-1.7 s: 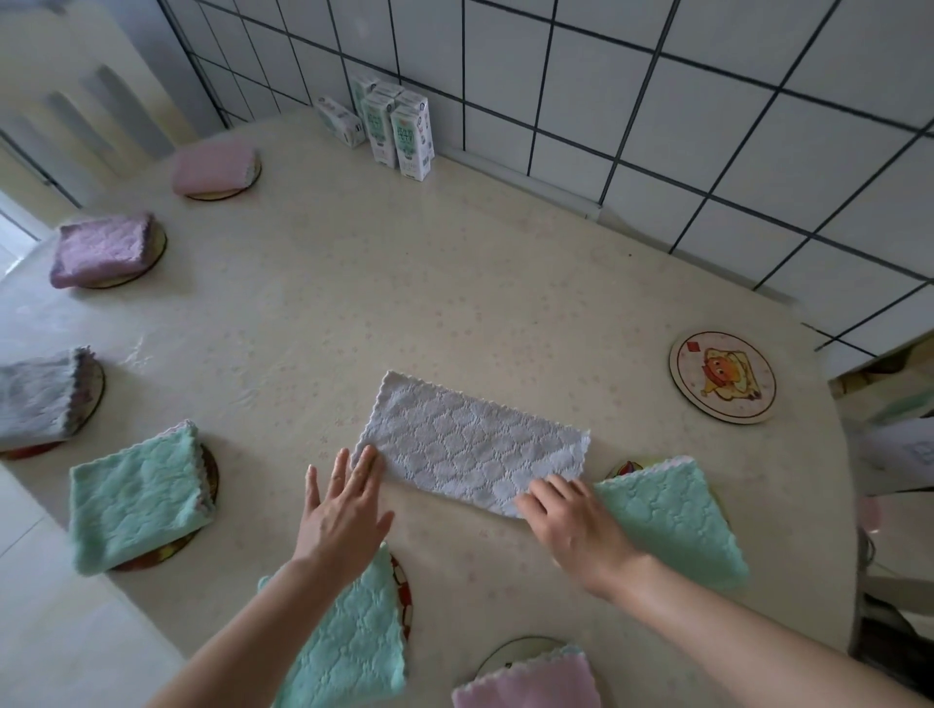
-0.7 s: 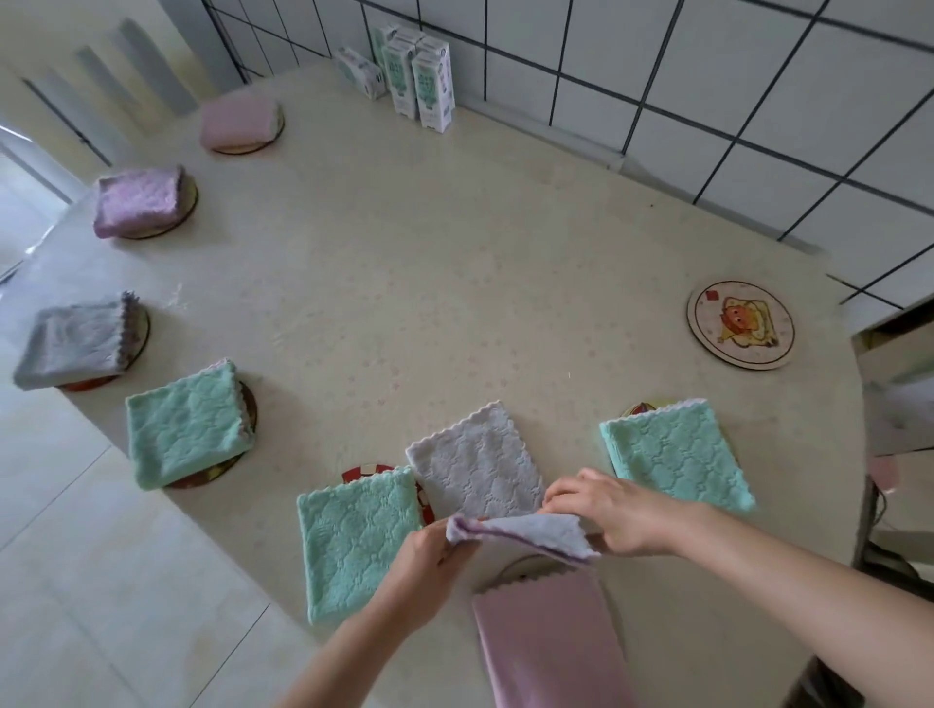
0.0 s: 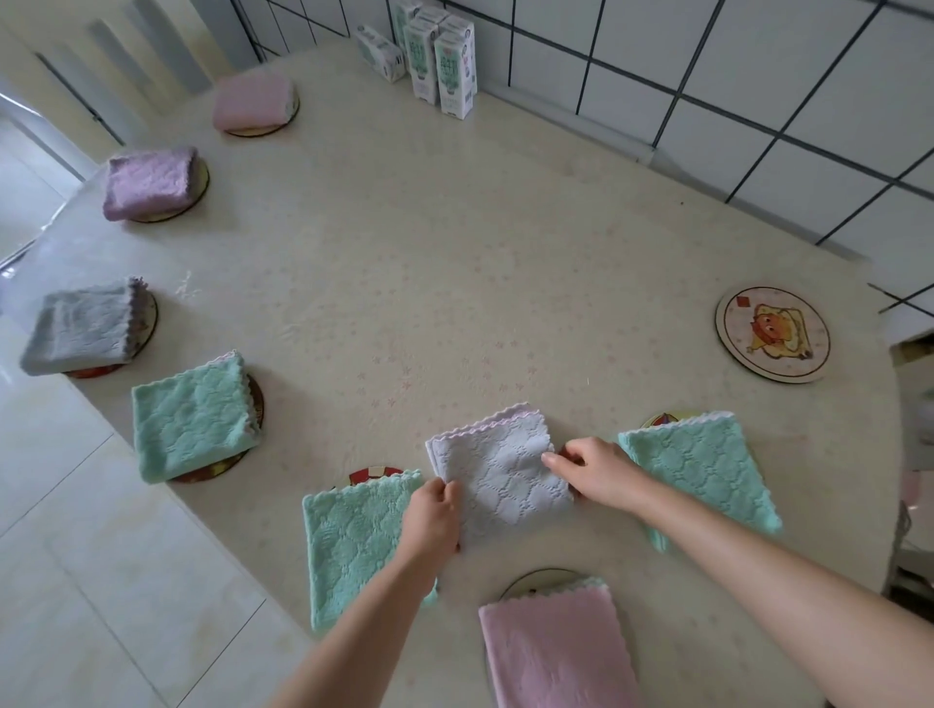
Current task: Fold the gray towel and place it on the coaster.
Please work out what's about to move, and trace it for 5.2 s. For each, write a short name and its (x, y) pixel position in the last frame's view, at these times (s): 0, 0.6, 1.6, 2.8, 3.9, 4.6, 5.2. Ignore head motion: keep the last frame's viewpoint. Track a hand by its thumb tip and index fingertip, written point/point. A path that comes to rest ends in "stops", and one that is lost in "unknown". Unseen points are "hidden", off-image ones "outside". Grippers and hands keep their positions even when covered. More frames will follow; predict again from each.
gray towel: (499, 474) (497, 472) (498, 474) (609, 407) (762, 336) (761, 331) (784, 326)
left hand: (454, 485)/(457, 511) (444, 480)/(454, 505) (443, 492)/(442, 444) (551, 386)/(552, 379) (721, 303)/(715, 292) (691, 319)/(693, 309) (634, 459)/(623, 443)
right hand: (543, 455)/(580, 476) (531, 414)/(538, 419) (540, 514)/(538, 485) (691, 424)/(696, 426) (829, 350)/(833, 350) (854, 329)/(852, 327) (784, 460)/(784, 451)

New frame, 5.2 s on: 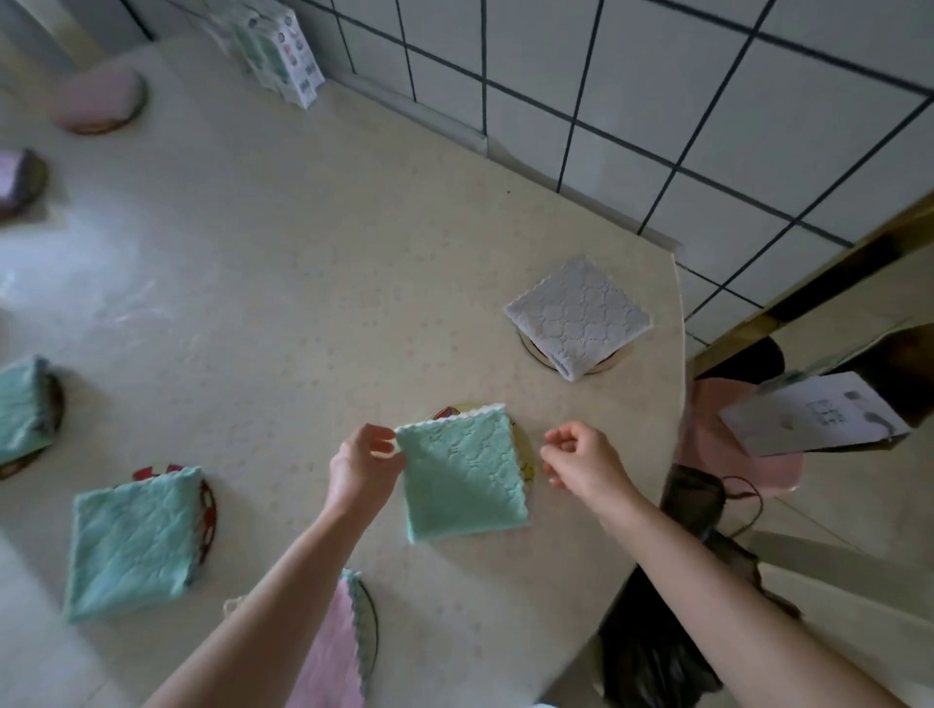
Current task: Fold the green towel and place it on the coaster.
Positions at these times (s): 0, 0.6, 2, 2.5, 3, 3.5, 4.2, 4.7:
pink towel: (328, 650) (328, 650) (328, 650) (319, 636) (300, 644) (324, 638) (308, 643) (307, 652)
left hand: (400, 454)/(395, 439) (410, 454)/(403, 439) (259, 590)/(257, 567) outside/(221, 694) outside/(245, 706) (235, 654)/(251, 626) (171, 633)/(183, 619) (71, 600)/(69, 587)
right hand: (545, 453)/(546, 444) (517, 501)/(523, 497) (462, 583)/(462, 580) (361, 665)/(374, 659) (340, 678)/outside outside outside (180, 586)/(217, 564)

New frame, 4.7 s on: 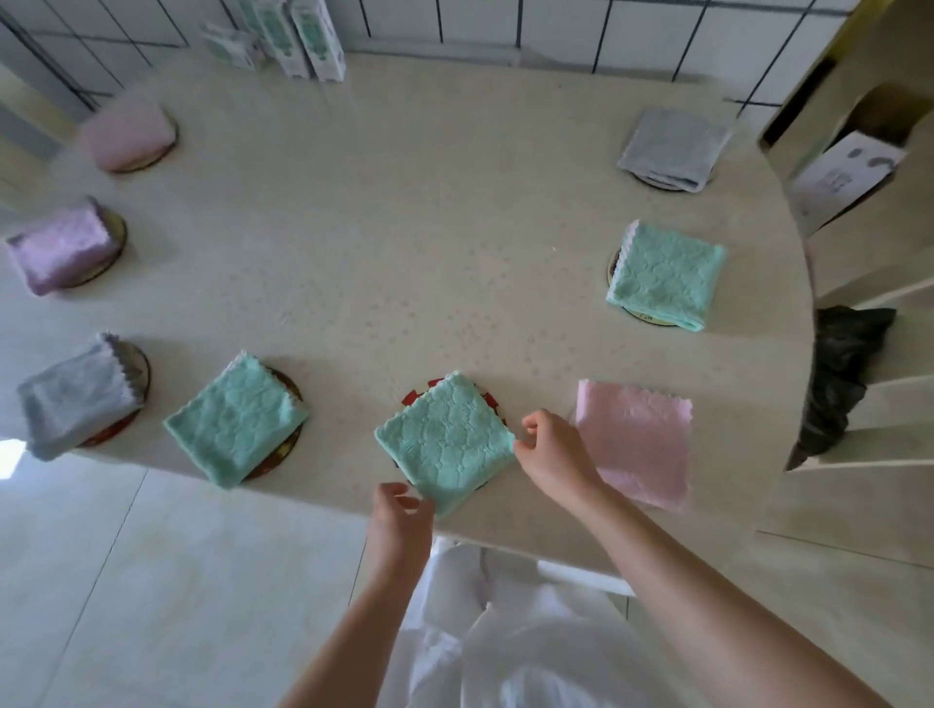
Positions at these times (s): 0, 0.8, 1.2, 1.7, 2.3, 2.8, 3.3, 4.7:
green towel: (447, 441) (452, 412) (455, 433) (452, 431) (464, 433) stops
green towel: (236, 419) (236, 419) (236, 419) (236, 419) (236, 419) (228, 417) (228, 390) (262, 414)
left hand: (427, 498)/(413, 495) (390, 444)/(393, 422) (388, 463)/(384, 450) (324, 457)/(329, 447) (192, 481)/(200, 478) (217, 475)/(218, 479) (175, 442)/(180, 428) (34, 439)/(34, 438)
right hand: (517, 439)/(526, 420) (487, 459)/(486, 453) (483, 489)/(481, 484) (471, 454)/(473, 442) (289, 416)/(305, 403) (271, 402)/(278, 420) (262, 404)/(268, 411) (126, 385)/(142, 380)

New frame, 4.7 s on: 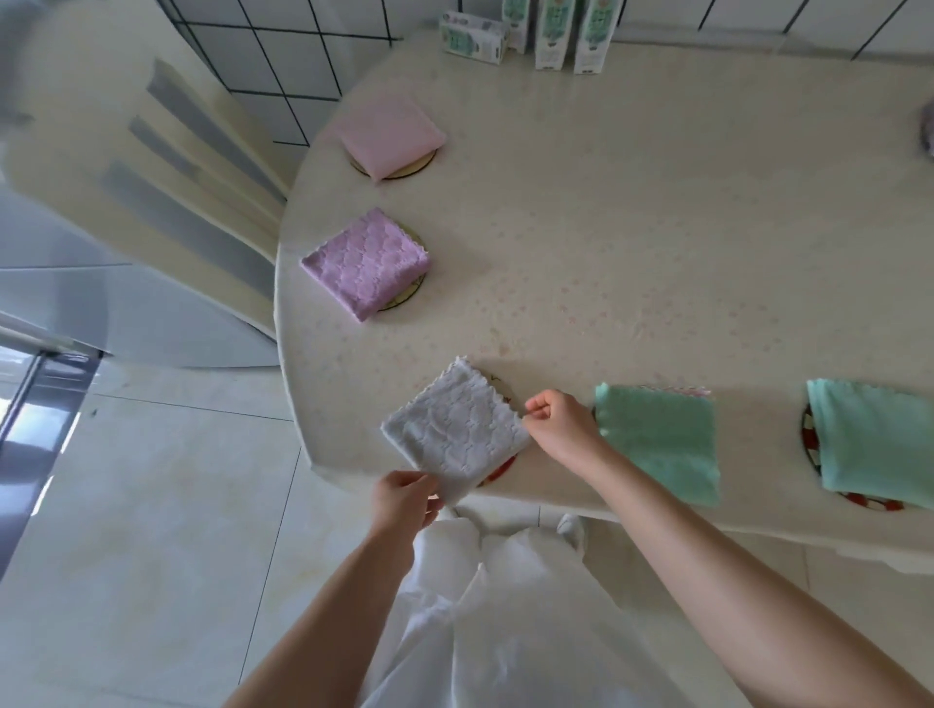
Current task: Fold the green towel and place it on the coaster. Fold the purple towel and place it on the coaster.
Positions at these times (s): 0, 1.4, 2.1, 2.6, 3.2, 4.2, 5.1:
left hand: (434, 484)/(435, 482) (399, 444)/(395, 428) (333, 323)/(331, 313) (352, 318)/(354, 317) (351, 286)/(354, 293) (336, 269)/(329, 269) (368, 167)/(364, 165)
right hand: (528, 416)/(527, 409) (534, 419)/(531, 415) (423, 274)/(427, 271) (408, 249)/(410, 261) (407, 245)/(414, 246) (409, 288)/(414, 288) (437, 136)/(452, 133)

